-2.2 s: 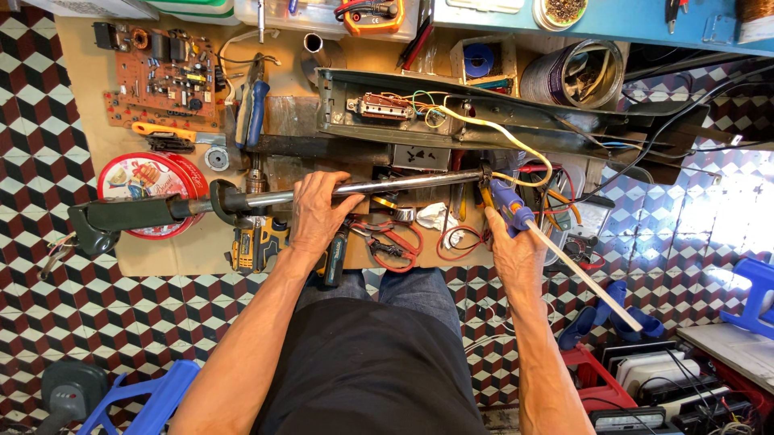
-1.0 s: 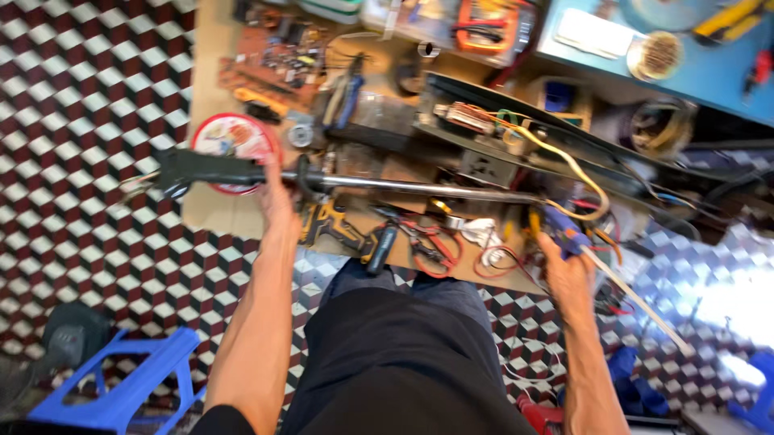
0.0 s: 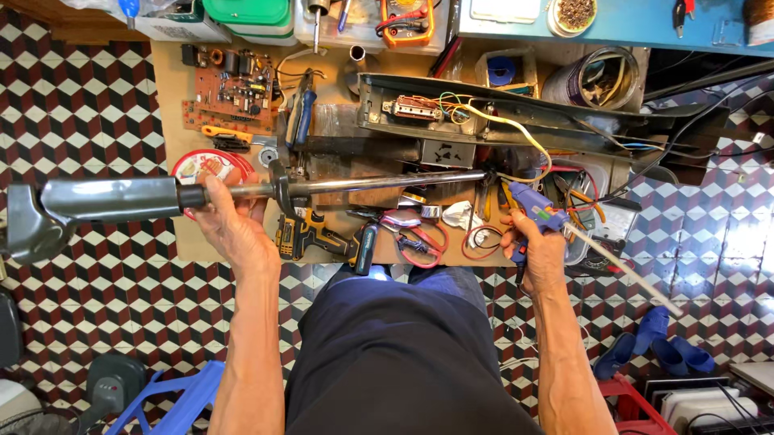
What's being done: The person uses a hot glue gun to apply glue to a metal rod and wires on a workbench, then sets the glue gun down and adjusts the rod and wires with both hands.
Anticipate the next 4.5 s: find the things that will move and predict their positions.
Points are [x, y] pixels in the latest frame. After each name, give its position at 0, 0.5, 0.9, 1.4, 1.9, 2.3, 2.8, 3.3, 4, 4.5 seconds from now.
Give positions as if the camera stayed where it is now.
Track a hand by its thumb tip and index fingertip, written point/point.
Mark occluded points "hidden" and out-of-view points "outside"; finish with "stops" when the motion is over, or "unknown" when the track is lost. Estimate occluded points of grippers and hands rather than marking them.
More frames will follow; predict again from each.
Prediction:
metal rod with dark green collar: [302, 187] [314, 183] [318, 183] [318, 183] [318, 183] [318, 183] [297, 194] [140, 175] outside outside
purple hot glue gun: [536, 209] [479, 233] [509, 257] [522, 263] [525, 256] [549, 233] [564, 227] [576, 206] [581, 106] [550, 81]
left hand: [214, 185]/[211, 178] [254, 173]/[263, 174] [401, 229]/[401, 207] [403, 218]/[423, 188] [391, 217]/[418, 188] [331, 181]/[339, 187] [311, 183]/[312, 181] [157, 155]/[173, 150] outside outside
right hand: [515, 214]/[508, 216] [466, 248]/[462, 244] [490, 269]/[486, 260] [505, 275]/[501, 265] [506, 265]/[501, 256] [523, 239]/[525, 233] [534, 236]/[531, 231] [548, 223]/[530, 214] [549, 123]/[526, 126] [525, 100]/[509, 111]

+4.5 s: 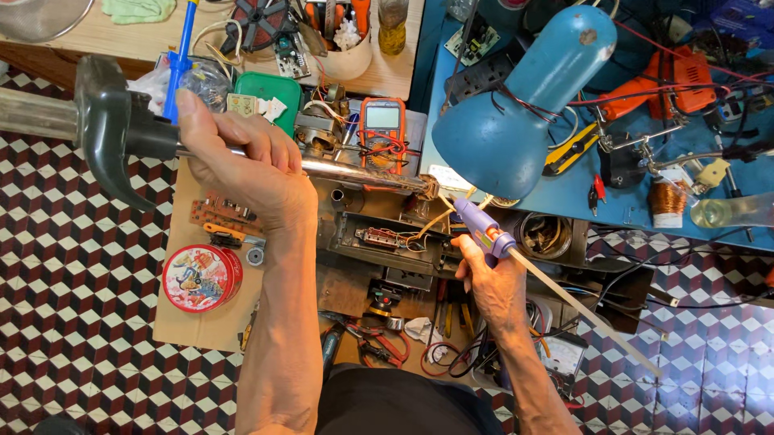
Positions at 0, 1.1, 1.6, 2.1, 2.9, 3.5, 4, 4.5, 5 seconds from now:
metal rod with dark green collar: [157, 139] [222, 150] [233, 160] [243, 176] [248, 175] [250, 177] [250, 172] [250, 171] [244, 178]
purple hot glue gun: [483, 227] [460, 194] [457, 194] [459, 195] [459, 194] [459, 194] [460, 191] [458, 193] [439, 203]
left hand: [178, 109]/[238, 159] [255, 107]/[289, 142] [275, 116]/[300, 149] [298, 129]/[312, 154] [303, 129]/[315, 158] [307, 132]/[315, 156] [305, 130]/[318, 157] [304, 128]/[317, 154] [297, 134]/[310, 159]
right hand: [463, 239]/[456, 243] [445, 204]/[444, 214] [442, 201]/[445, 211] [441, 203]/[447, 210] [443, 200]/[448, 204] [441, 202]/[447, 206] [444, 199]/[452, 207] [444, 202]/[455, 198] [431, 212]/[444, 202]

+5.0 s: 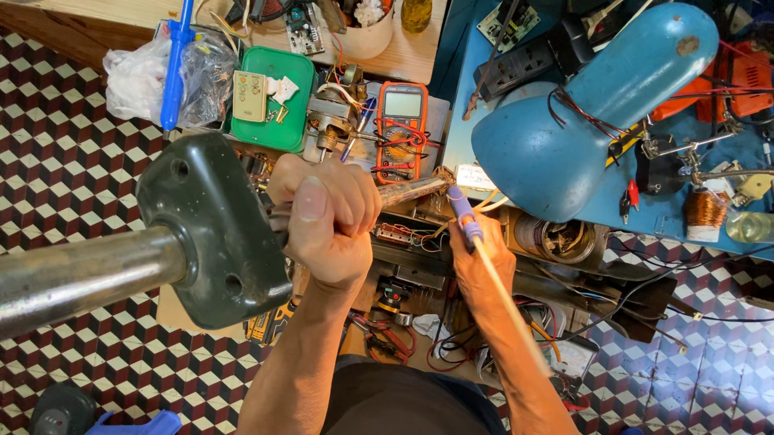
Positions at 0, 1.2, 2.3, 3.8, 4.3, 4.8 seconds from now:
metal rod with dark green collar: [248, 227] [248, 216] [244, 204] [251, 232] [265, 230] [268, 231]
purple hot glue gun: [463, 214] [484, 212] [484, 208] [482, 206] [489, 212] [487, 210]
left hand: [315, 179]/[329, 202] [316, 172]/[332, 200] [309, 158]/[327, 189] [328, 177]/[342, 212] [344, 176]/[356, 209] [348, 176]/[355, 211]
right hand: [453, 225]/[468, 213] [464, 221]/[470, 230] [462, 218]/[466, 221] [462, 216]/[466, 222] [467, 220]/[470, 226] [466, 219]/[471, 220]

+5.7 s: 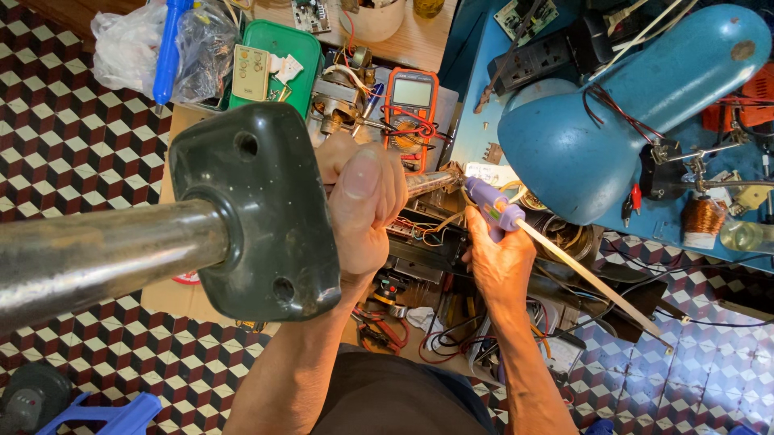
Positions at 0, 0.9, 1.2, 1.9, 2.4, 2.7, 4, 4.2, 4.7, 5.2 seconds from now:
metal rod with dark green collar: [278, 214] [247, 183] [249, 185] [233, 186] [235, 178] [234, 174] [241, 152] [237, 152] [238, 151] [249, 123]
purple hot glue gun: [493, 205] [491, 214] [488, 212] [495, 211] [493, 210] [488, 211] [488, 213] [490, 212] [488, 212] [481, 215]
left hand: [367, 157]/[366, 206] [336, 134]/[340, 174] [336, 135]/[340, 175] [326, 135]/[334, 179] [328, 132]/[333, 173] [328, 139]/[337, 162] [331, 146]/[344, 155] [330, 145]/[341, 155] [331, 148]/[342, 148] [341, 120]/[363, 130]

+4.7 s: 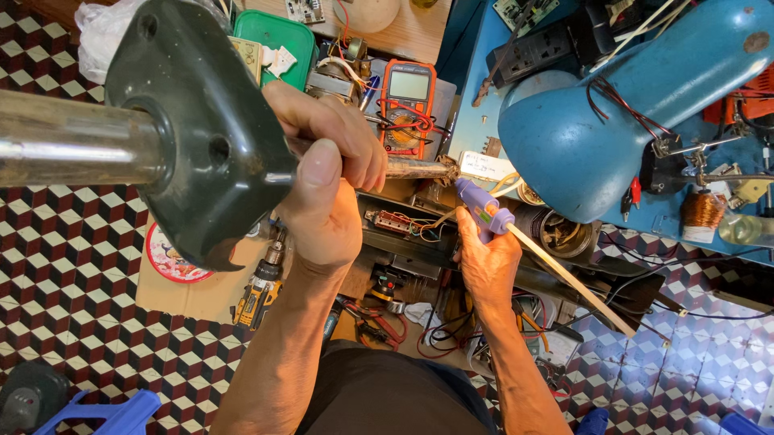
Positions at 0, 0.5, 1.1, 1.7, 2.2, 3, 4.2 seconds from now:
metal rod with dark green collar: [230, 143] [241, 115] [221, 127] [209, 119] [213, 166] [224, 214] [189, 98]
purple hot glue gun: [484, 207] [478, 210] [490, 239] [501, 261] [525, 267] [577, 289] [511, 217]
left hand: [324, 138]/[336, 140] [333, 110]/[356, 122] [314, 123]/[344, 107] [284, 121]/[334, 109] [267, 151]/[321, 154] [155, 209]/[254, 192] [285, 75]/[301, 64]
right hand: [462, 215]/[467, 221] [455, 219]/[462, 216] [467, 247]/[472, 243] [476, 266]/[477, 265] [503, 275]/[507, 259] [565, 295]/[547, 270] [490, 225]/[476, 226]

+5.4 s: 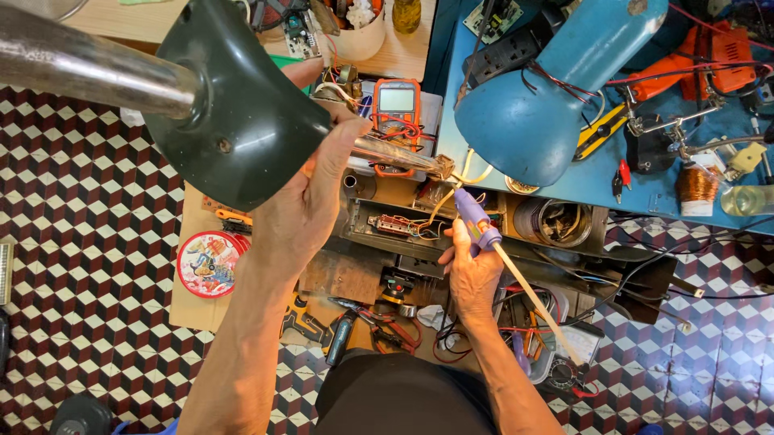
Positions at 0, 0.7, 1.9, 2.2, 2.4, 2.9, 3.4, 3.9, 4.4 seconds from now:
metal rod with dark green collar: [266, 115] [237, 185] [262, 225] [276, 249] [288, 259] [295, 267] [307, 274] stops
purple hot glue gun: [476, 220] [530, 230] [502, 246] [488, 232] stops
left hand: [349, 128]/[326, 80] [310, 175]/[301, 170] [303, 214]/[293, 207] [323, 234]/[305, 228] [339, 239]/[321, 233] [369, 251]/[367, 237] [375, 251]/[357, 238] [370, 260]/[370, 246] [358, 261]/[372, 257]
right hand: [457, 227]/[450, 231] [511, 234]/[504, 233] [491, 252]/[481, 262] [477, 238]/[473, 240] [472, 235]/[471, 234] [471, 238]/[474, 240] [475, 237]/[480, 235] [476, 239]/[475, 242] [472, 238]/[474, 250]

